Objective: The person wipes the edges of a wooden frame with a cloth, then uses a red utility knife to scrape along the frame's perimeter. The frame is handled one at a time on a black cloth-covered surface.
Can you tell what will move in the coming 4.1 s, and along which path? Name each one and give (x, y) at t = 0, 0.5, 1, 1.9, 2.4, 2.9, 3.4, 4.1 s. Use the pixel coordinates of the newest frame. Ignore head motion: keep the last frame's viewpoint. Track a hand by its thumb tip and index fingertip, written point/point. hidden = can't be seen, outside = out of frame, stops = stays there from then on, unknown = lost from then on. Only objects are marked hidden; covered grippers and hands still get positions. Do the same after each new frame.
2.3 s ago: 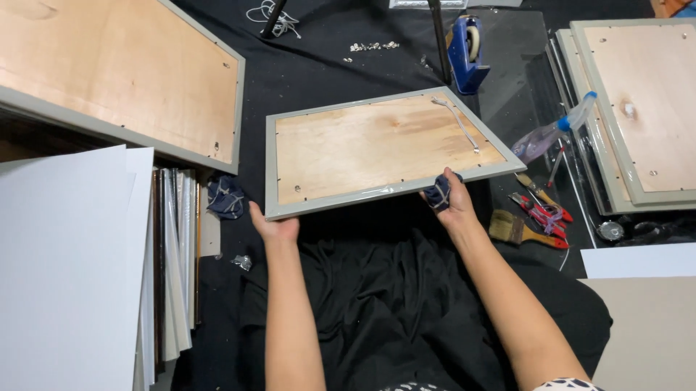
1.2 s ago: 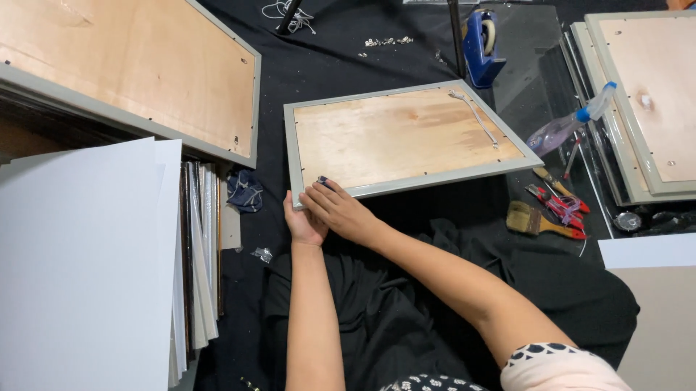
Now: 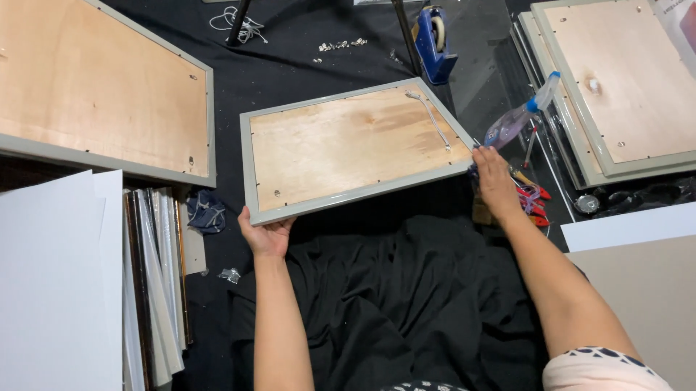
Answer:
grey picture frame with plywood back and hanging cord: (348, 148) (354, 146) (355, 147) (344, 144) (318, 158) (370, 163) (380, 148) (355, 129)
dark blue wiping cloth: (475, 172) (356, 196) (306, 194) (446, 178) (437, 197) (493, 198) (479, 206) (426, 197)
left hand: (241, 204)/(265, 194) (245, 206)/(273, 195) (244, 205)/(272, 194) (327, 186)/(331, 187) (337, 197)/(321, 198) (344, 185)/(331, 175) (335, 163)/(332, 160) (286, 193)/(312, 188)
right hand: (485, 170)/(474, 149) (360, 207)/(344, 194) (308, 215)/(291, 207) (452, 181)/(442, 167) (435, 201)/(431, 183) (493, 162)/(476, 174) (482, 168)/(463, 175) (433, 162)/(411, 173)

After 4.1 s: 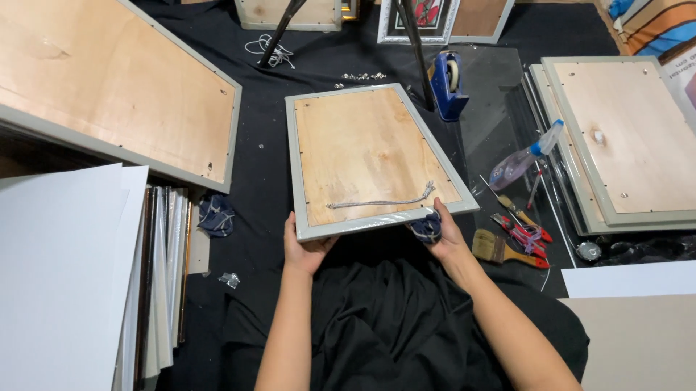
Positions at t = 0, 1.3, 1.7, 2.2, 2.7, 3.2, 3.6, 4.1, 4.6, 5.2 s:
grey picture frame with plywood back and hanging cord: (364, 155) (351, 146) (350, 146) (352, 148) (355, 146) (357, 152) (357, 154) (330, 163) (312, 172) (365, 201)
dark blue wiping cloth: (426, 227) (349, 222) (307, 215) (438, 208) (320, 210) (464, 212) (454, 210) (398, 241) (409, 223) (464, 223)
left hand: (291, 208)/(316, 206) (296, 206)/(312, 210) (280, 208)/(307, 203) (287, 207)/(304, 214) (286, 212)/(300, 208) (284, 212)/(299, 221) (277, 216)/(300, 222) (309, 217)/(301, 219) (291, 222)/(282, 219) (303, 234)/(294, 218)
right hand: (436, 194)/(414, 202) (369, 224)/(347, 211) (319, 226)/(301, 213) (454, 211)/(442, 192) (322, 230)/(301, 217) (479, 221)/(474, 196) (451, 203)/(450, 211) (390, 247)/(391, 238) (405, 210)/(401, 219) (457, 195)/(456, 206)

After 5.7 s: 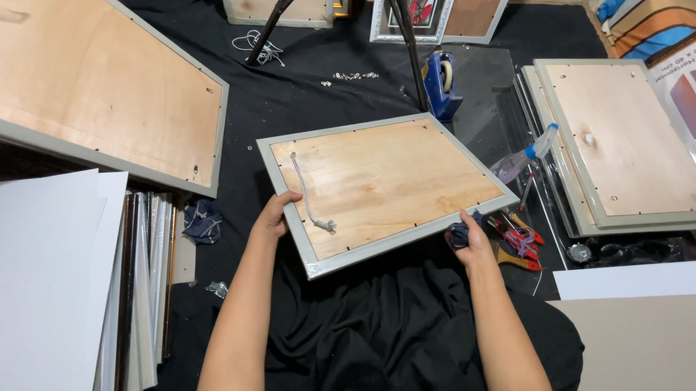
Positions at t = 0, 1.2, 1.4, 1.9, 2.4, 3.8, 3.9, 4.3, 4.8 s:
grey picture frame with plywood back and hanging cord: (381, 185) (365, 170) (368, 171) (370, 167) (372, 169) (363, 164) stops
dark blue wiping cloth: (461, 232) (426, 216) (432, 223) (326, 236) (356, 223) (472, 224) (470, 225) (463, 224) (463, 224)
left hand: (305, 196)/(302, 184) (237, 231)/(284, 212) (239, 227)/(290, 212) (256, 218)/(303, 213) (253, 220)/(294, 211) (262, 208)/(268, 223) (263, 205)/(273, 218) (266, 210)/(277, 223) (266, 215)/(280, 230)
right hand: (460, 208)/(457, 220) (429, 201)/(425, 204) (434, 205)/(432, 209) (335, 237)/(326, 217) (364, 226)/(346, 212) (471, 202)/(475, 205) (468, 204)/(474, 205) (460, 213)/(464, 213) (462, 217)/(465, 214)

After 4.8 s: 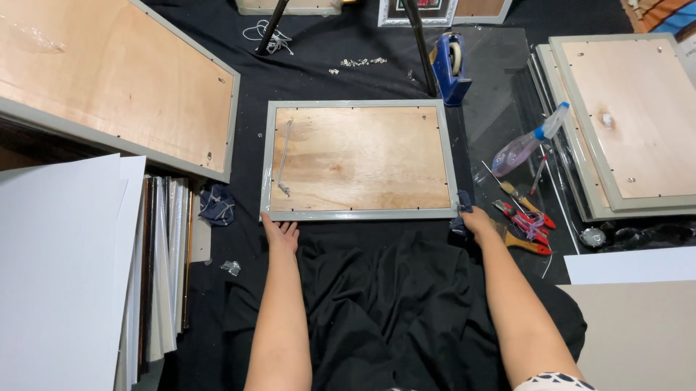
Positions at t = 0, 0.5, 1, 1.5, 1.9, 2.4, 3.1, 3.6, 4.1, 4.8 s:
dark blue wiping cloth: (461, 217) (473, 218) (465, 214) (465, 202) (457, 214) (447, 216) (448, 217) (444, 214) (471, 198) (516, 183)
left hand: (260, 209)/(276, 223) (247, 217)/(259, 227) (212, 232)/(226, 229) (199, 205)/(205, 201) (233, 168)/(237, 170) (247, 204)/(245, 211) (258, 208)/(247, 209) (262, 205)/(250, 208) (261, 196)/(251, 209) (220, 158)/(215, 167)
right hand: (460, 210)/(464, 207) (484, 204)/(495, 201) (467, 208)/(497, 200) (470, 194)/(500, 187) (462, 210)/(470, 197) (452, 208)/(453, 201) (457, 215)/(458, 211) (452, 208)/(454, 206) (464, 186)/(473, 192) (511, 166)/(509, 169)

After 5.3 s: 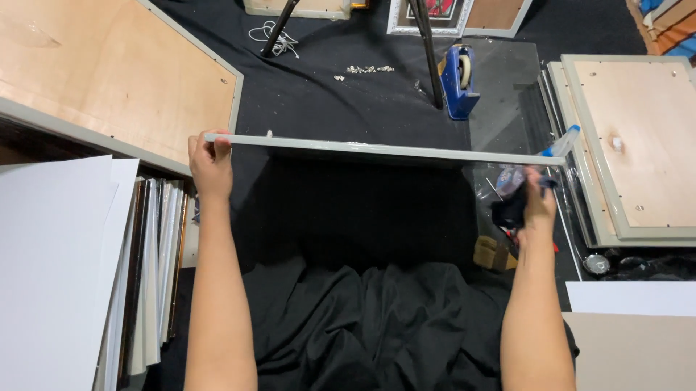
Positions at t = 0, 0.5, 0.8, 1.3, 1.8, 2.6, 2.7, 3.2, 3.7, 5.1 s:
grey picture frame with plywood back and hanging cord: (383, 150) (372, 172) (376, 183) (371, 175) (372, 172) (358, 175) (358, 175) (363, 176) (361, 165) (361, 165)
dark blue wiping cloth: (513, 206) (489, 208) (495, 225) (493, 209) (492, 196) (476, 195) stops
red utility knife with purple string: (532, 247) (532, 247) (532, 247) (532, 247) (532, 247) (532, 247) (532, 247) (516, 222) (493, 184) (449, 204)
left hand: (224, 136)/(226, 136) (212, 160)/(227, 164) (243, 175)/(245, 182) (255, 195)/(253, 185) (259, 193)/(263, 193) (248, 217)/(249, 222) (247, 218)/(249, 221) (262, 215)/(260, 218) (339, 207)/(324, 188) (389, 233)/(392, 208)
right hand: (530, 169)/(527, 167) (498, 177)/(496, 167) (517, 179)/(500, 181) (493, 189)/(480, 198) (476, 196)/(488, 198) (526, 215)/(526, 211) (525, 228)/(524, 224) (520, 234)/(533, 229) (505, 172)/(506, 166) (440, 199)/(440, 203)

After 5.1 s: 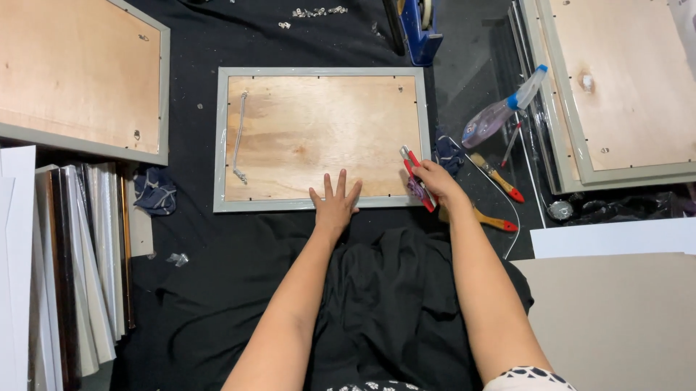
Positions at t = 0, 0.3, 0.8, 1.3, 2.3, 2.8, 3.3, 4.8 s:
red utility knife with purple string: (418, 178) (412, 189) (414, 194) (400, 183) (303, 207) (284, 197) (274, 190) (169, 201)
left hand: (358, 210)/(360, 184) (364, 207)/(361, 184) (358, 207)/(362, 188) (350, 208)/(360, 185) (295, 210)/(293, 182) (294, 210)/(293, 181) (293, 212)/(293, 182) (240, 196)/(211, 187)
right hand: (410, 170)/(410, 173) (412, 177)/(412, 181) (405, 189)/(410, 187) (401, 191)/(400, 181) (348, 192)/(349, 184) (335, 190)/(335, 184) (331, 186)/(326, 179) (268, 191)/(270, 187)

